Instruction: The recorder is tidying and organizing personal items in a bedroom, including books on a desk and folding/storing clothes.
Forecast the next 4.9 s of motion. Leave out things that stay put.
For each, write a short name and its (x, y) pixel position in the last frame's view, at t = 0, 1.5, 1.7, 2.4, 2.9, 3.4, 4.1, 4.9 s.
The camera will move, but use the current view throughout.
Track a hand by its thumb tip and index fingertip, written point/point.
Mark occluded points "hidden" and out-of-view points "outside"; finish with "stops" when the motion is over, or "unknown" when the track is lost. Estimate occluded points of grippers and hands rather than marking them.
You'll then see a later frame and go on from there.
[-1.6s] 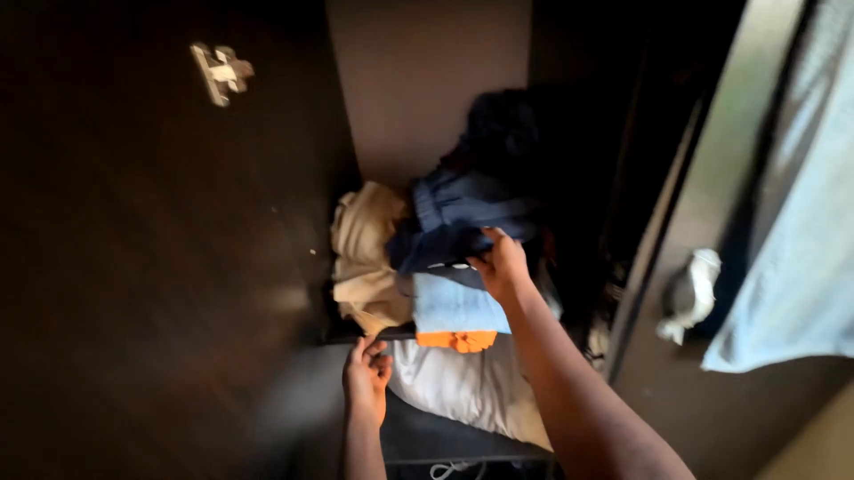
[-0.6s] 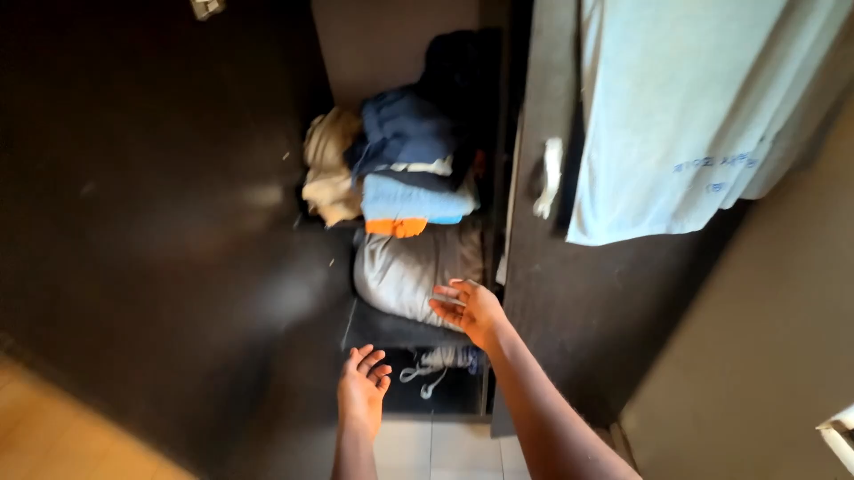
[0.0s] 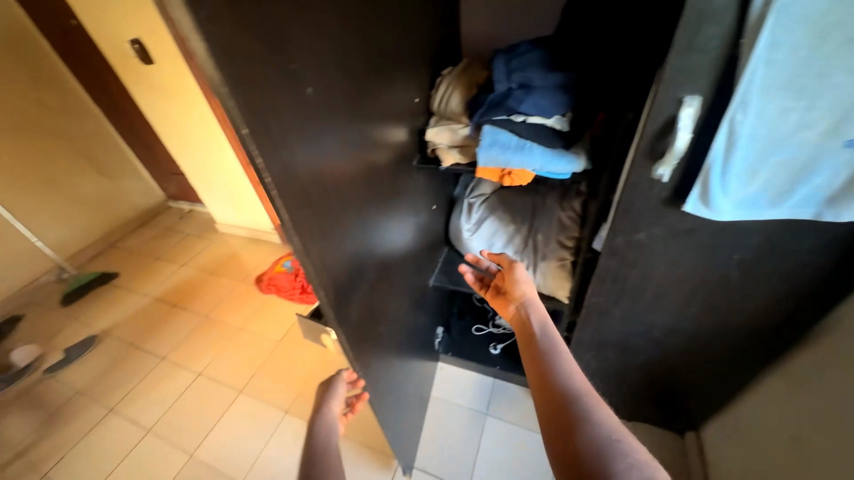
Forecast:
dark wardrobe door: (340, 200) (421, 167) (457, 155) (517, 126) (496, 153) (496, 153) hidden hidden
left hand: (349, 371)/(356, 377) (429, 197)/(434, 183) (487, 182)/(491, 171) (579, 131)/(575, 132) (560, 131)/(559, 122) (321, 277)/(330, 269) (68, 402)/(98, 391) outside
right hand: (488, 256)/(481, 256) (571, 326)/(563, 314) (600, 303)/(592, 293) (721, 292)/(711, 283) (655, 266)/(647, 261) (452, 218)/(446, 214) (237, 239)/(220, 259) (192, 343)/(136, 421)

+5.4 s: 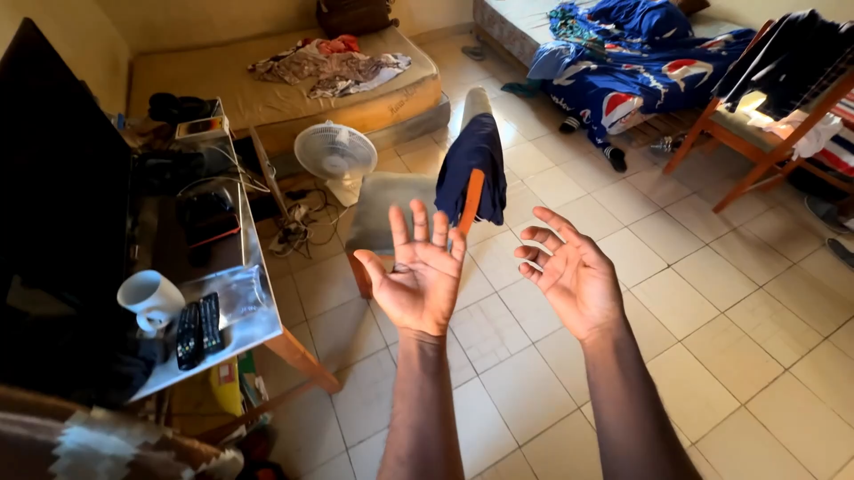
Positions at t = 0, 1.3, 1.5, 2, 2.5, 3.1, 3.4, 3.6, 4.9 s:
white mug: (151, 297) (151, 297) (151, 297) (195, 310) (190, 265) (228, 203) (306, 194) (350, 189) (779, 200)
left hand: (351, 250)/(394, 210) (56, 330)/(51, 328) (14, 335)/(5, 335) outside (4, 359)/(1, 358) (79, 328)/(76, 322) (177, 301)/(179, 300) (219, 277)/(219, 273) (618, 193)/(625, 186)
right hand: (572, 226)/(535, 210) (182, 242)/(176, 249) (191, 273)/(196, 276) (209, 310)/(213, 315) (209, 270)/(204, 269) (259, 216)/(250, 219) (338, 207)/(330, 214) (380, 202)/(372, 210) (791, 230)/(763, 230)

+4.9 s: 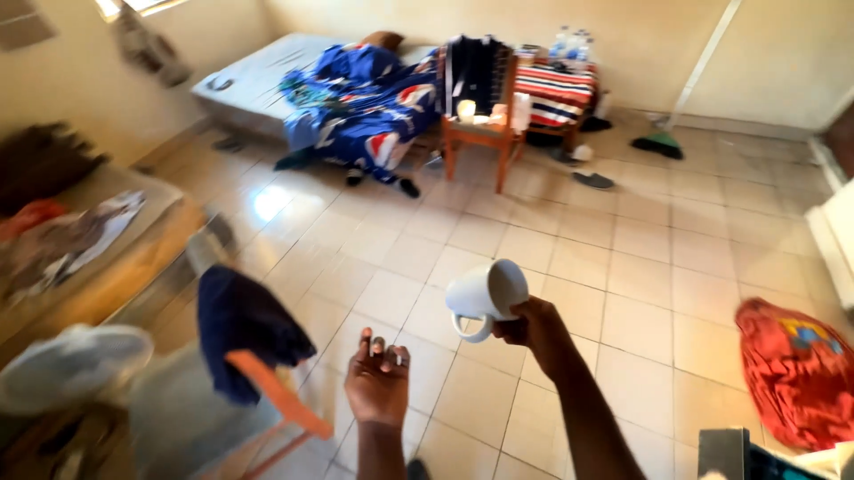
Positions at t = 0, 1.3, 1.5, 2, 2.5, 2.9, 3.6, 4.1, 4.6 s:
white mug: (487, 295) (567, 156) (588, 125) (638, 98) (652, 59) (653, 44) (633, 22) (614, 16) (601, 12)
left hand: (364, 344)/(366, 334) (482, 152)/(487, 147) (506, 127)/(512, 121) (561, 93)/(568, 87) (588, 33)/(599, 28) (575, 19)/(596, 4) (574, 0)/outside outside outside
right hand: (516, 301)/(499, 307) (582, 170)/(570, 176) (602, 137)/(591, 144) (647, 113)/(636, 119) (661, 78)/(651, 78) (663, 55)/(652, 60) (643, 32)/(635, 34) (624, 22)/(617, 25) (607, 17)/(601, 21)

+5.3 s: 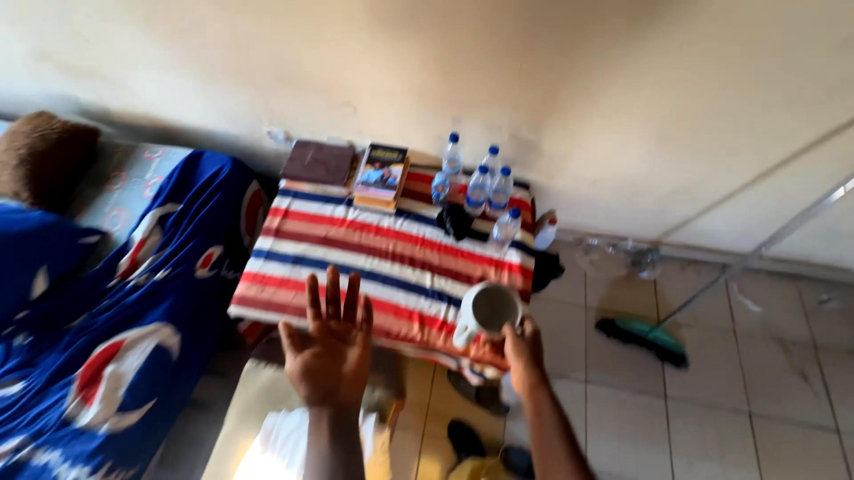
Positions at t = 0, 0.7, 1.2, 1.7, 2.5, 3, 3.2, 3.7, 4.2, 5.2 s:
white mug: (488, 312) (476, 288) (480, 281) (480, 281) (480, 281) (480, 281) hidden hidden hidden hidden
left hand: (278, 321)/(313, 273) (339, 264)/(368, 247) (290, 301)/(326, 269) outside unknown
right hand: (506, 329)/(502, 323) (484, 299)/(482, 299) (483, 303)/(484, 303) (446, 378)/(432, 374) outside outside outside outside unknown

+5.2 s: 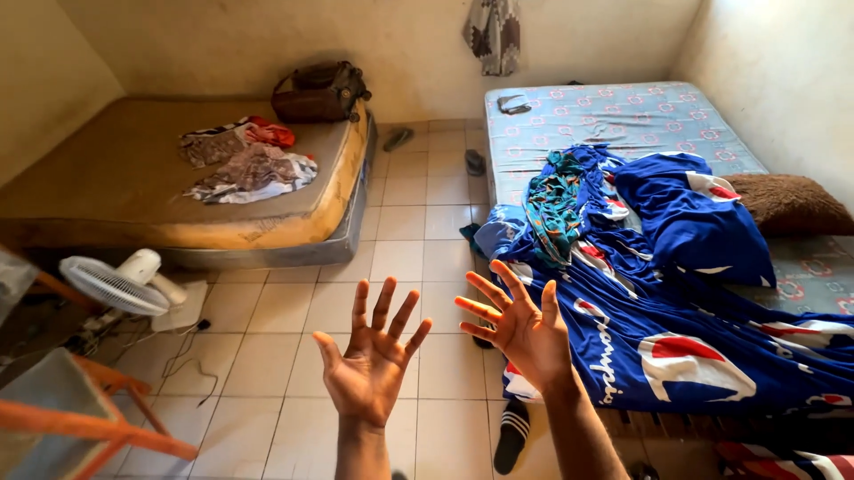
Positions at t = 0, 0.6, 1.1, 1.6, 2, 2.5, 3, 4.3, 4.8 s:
left hand: (308, 332)/(366, 281) (288, 188)/(334, 166) (303, 151)/(339, 137) (346, 81)/(376, 73) (371, 66)/(395, 59) (380, 31)/(402, 23) (385, 20)/(404, 15) outside (464, 15)/(477, 19)
right hand: (556, 283)/(494, 263) (493, 181)/(457, 168) (466, 130)/(442, 129) (470, 68)/(448, 71) (480, 58)/(462, 62) (482, 39)/(467, 43) (476, 23)/(463, 28) (526, 71)/(521, 79) (519, 120)/(520, 128)

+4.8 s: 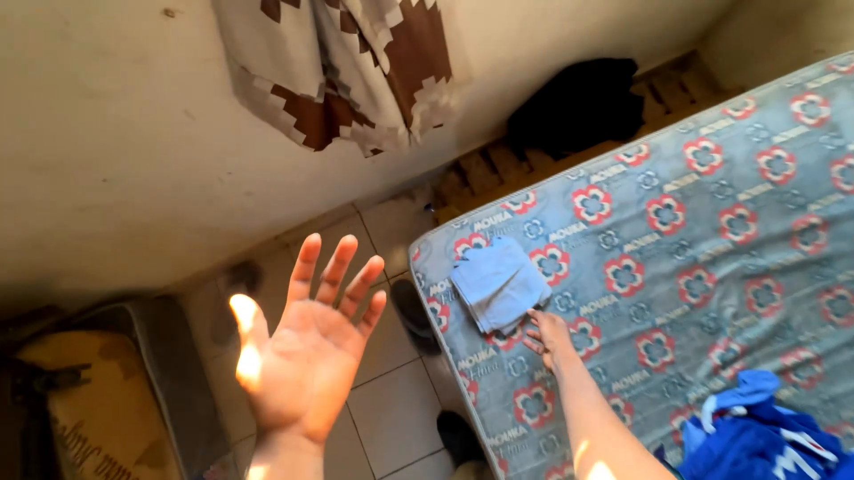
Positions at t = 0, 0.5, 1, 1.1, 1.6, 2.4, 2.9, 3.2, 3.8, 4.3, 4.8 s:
folded light grey garment: (499, 284) (506, 283) (416, 292) (364, 323) outside outside outside outside hidden hidden hidden
left hand: (230, 289)/(319, 238) (211, 327)/(287, 280) outside/(129, 427) outside unknown
right hand: (530, 311)/(532, 312) (513, 291)/(517, 293) (437, 296)/(441, 267) (394, 315)/(396, 287) outside outside outside outside outside outside outside

